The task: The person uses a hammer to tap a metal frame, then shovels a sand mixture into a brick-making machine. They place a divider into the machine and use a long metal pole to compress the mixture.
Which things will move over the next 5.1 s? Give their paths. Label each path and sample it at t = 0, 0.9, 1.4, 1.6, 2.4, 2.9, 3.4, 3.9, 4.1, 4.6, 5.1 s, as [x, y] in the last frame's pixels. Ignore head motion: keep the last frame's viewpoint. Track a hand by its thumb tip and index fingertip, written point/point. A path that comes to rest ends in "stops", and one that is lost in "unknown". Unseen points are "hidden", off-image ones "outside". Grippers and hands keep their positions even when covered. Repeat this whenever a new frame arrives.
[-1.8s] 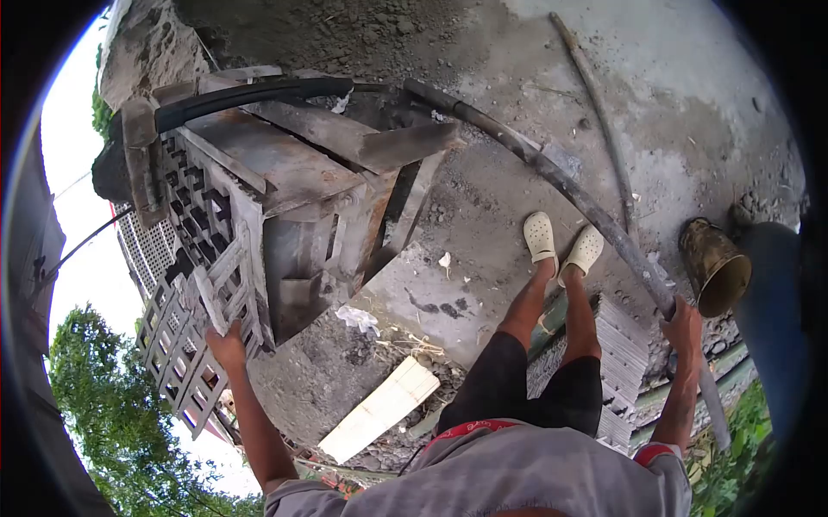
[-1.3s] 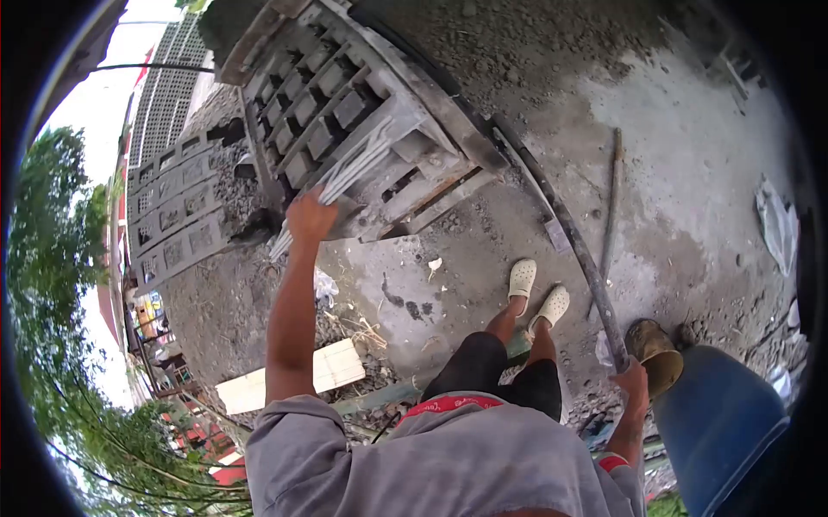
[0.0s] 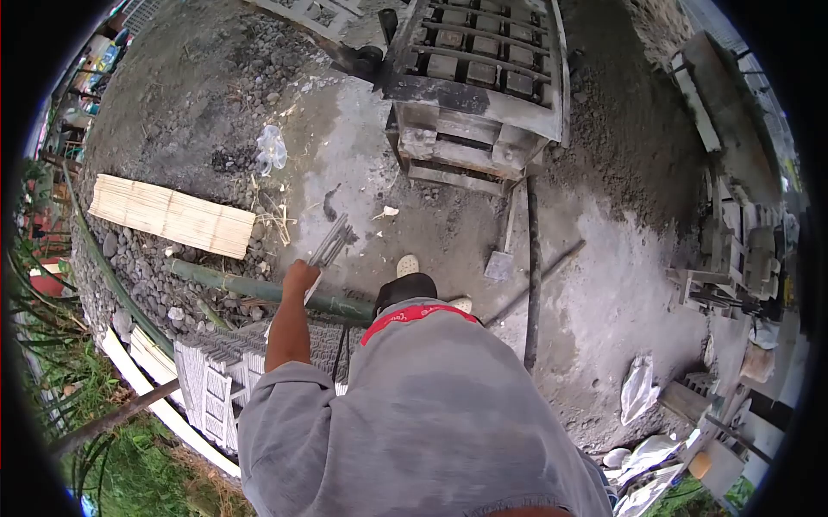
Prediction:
gray lattice divider plate: [323, 255] [337, 252] [353, 230] [343, 208] [306, 222] [306, 220] [315, 212] [319, 202] [326, 210] [338, 251] [363, 248]
long metal lever pole: [534, 278] [532, 292] [540, 280] [537, 290] [536, 320] [537, 314] [541, 318] [530, 313] [526, 304] [529, 290] [533, 298]
left hand: [313, 270]/[304, 268] [332, 263]/[324, 258] [355, 228]/[348, 227] [352, 221]/[346, 219] [352, 254]/[340, 248] [365, 253]/[356, 254] [369, 242]/[356, 234] [362, 236]/[353, 231] [355, 247]/[348, 238] [358, 280]/[344, 270] [367, 267]/[355, 260]
right hand: [515, 402]/[525, 401] [508, 403]/[514, 404] [526, 405]/[531, 402] [517, 404]/[521, 402] [512, 405]/[519, 402] [512, 407]/[518, 403] [517, 407]/[525, 400] [499, 406]/[509, 402] [492, 404]/[506, 399] [492, 406]/[507, 400] [510, 413]/[518, 408]

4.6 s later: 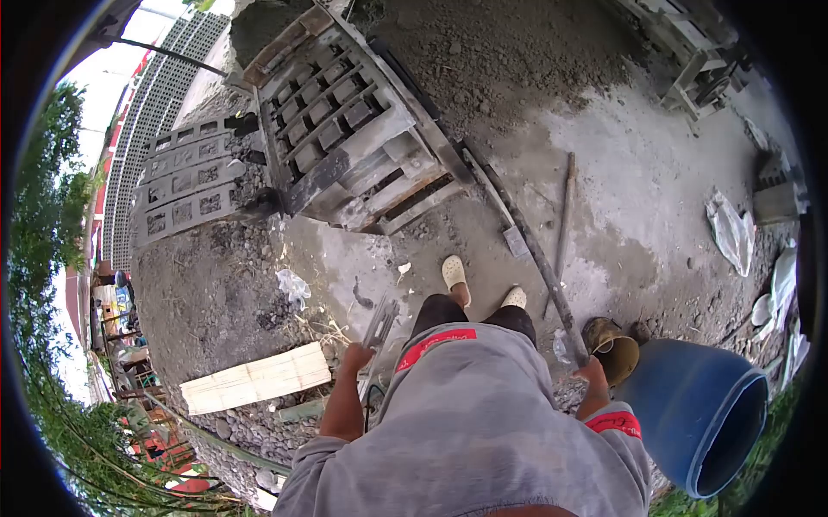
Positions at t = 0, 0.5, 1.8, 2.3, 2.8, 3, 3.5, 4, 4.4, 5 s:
gray lattice divider plate: [378, 331] [399, 314] hidden [404, 287] stops
long metal lever pole: [534, 248] [546, 255] [544, 306] [552, 291] [548, 186] [523, 139] [593, 201] [544, 305] stops
left hand: [375, 352]/[364, 350] [381, 336]/[372, 335] [592, 427]/[595, 424] [594, 431]/[598, 425] [632, 382]/[653, 359] [527, 256]/[574, 204] [571, 398]/[593, 363] [568, 444]/[577, 441] [569, 442]/[580, 436] [574, 423]/[584, 418]
right hand: [572, 377]/[588, 360] [581, 379]/[591, 367] [566, 414]/[574, 403] [621, 477]/[623, 458] unknown

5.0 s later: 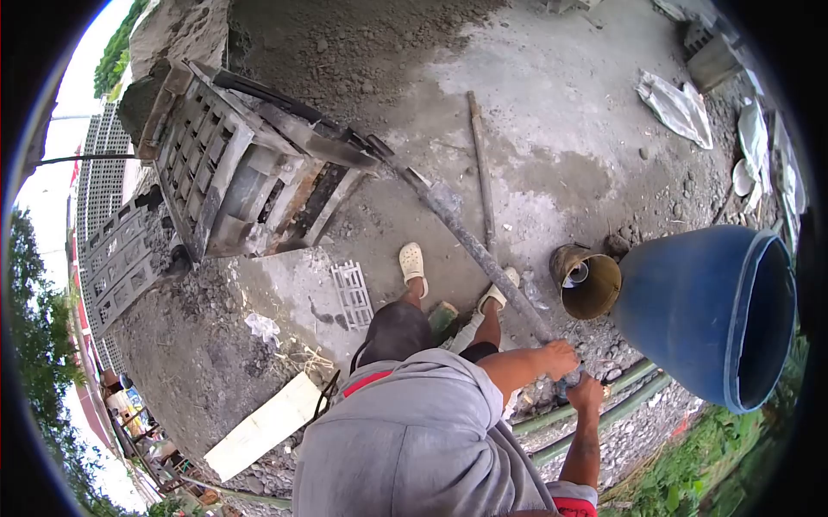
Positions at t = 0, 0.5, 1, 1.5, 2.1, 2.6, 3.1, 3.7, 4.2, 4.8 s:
long metal lever pole: [481, 255] [479, 253] [470, 250] [442, 241] [183, 62] [191, 61] stops
left hand: [555, 375]/[567, 365] [416, 293]/[421, 275] [365, 298]/[365, 289] [337, 261]/[339, 254] [297, 313]/[300, 312] [287, 268]/[289, 266] [304, 174]/[303, 181] [207, 157]/[206, 153] [209, 169]/[206, 166] [216, 170]/[213, 165]
right hand: [573, 386]/[581, 378] [568, 375]/[578, 366] [558, 388]/[569, 382] [513, 471]/[538, 439] unknown

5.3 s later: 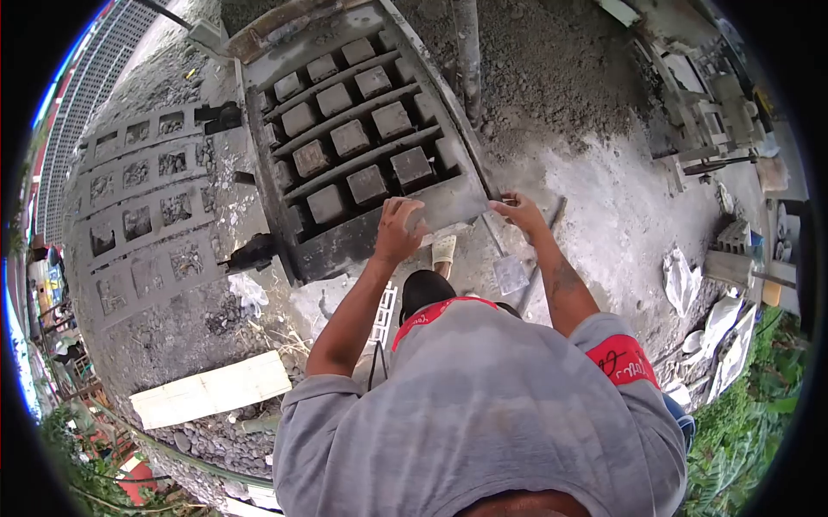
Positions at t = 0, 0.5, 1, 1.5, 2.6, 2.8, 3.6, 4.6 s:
claw hammer: hidden hidden hidden hidden [397, 489] [397, 489] [397, 489] [424, 476]
left hand: [421, 222]/[420, 210] [368, 408]/[367, 401] [368, 370]/[372, 357] [357, 351]/[360, 342] [389, 430]/[386, 425] [367, 421]/[365, 417] [351, 445]/[352, 442] [420, 471]/[424, 473]
right hand: [492, 207]/[502, 202] [531, 351]/[534, 344] [533, 327]/[530, 329] [521, 395]/[518, 398] [496, 192]/[490, 191] [508, 198]/[505, 196] [253, 327]/[252, 314] [305, 328]/[306, 321]

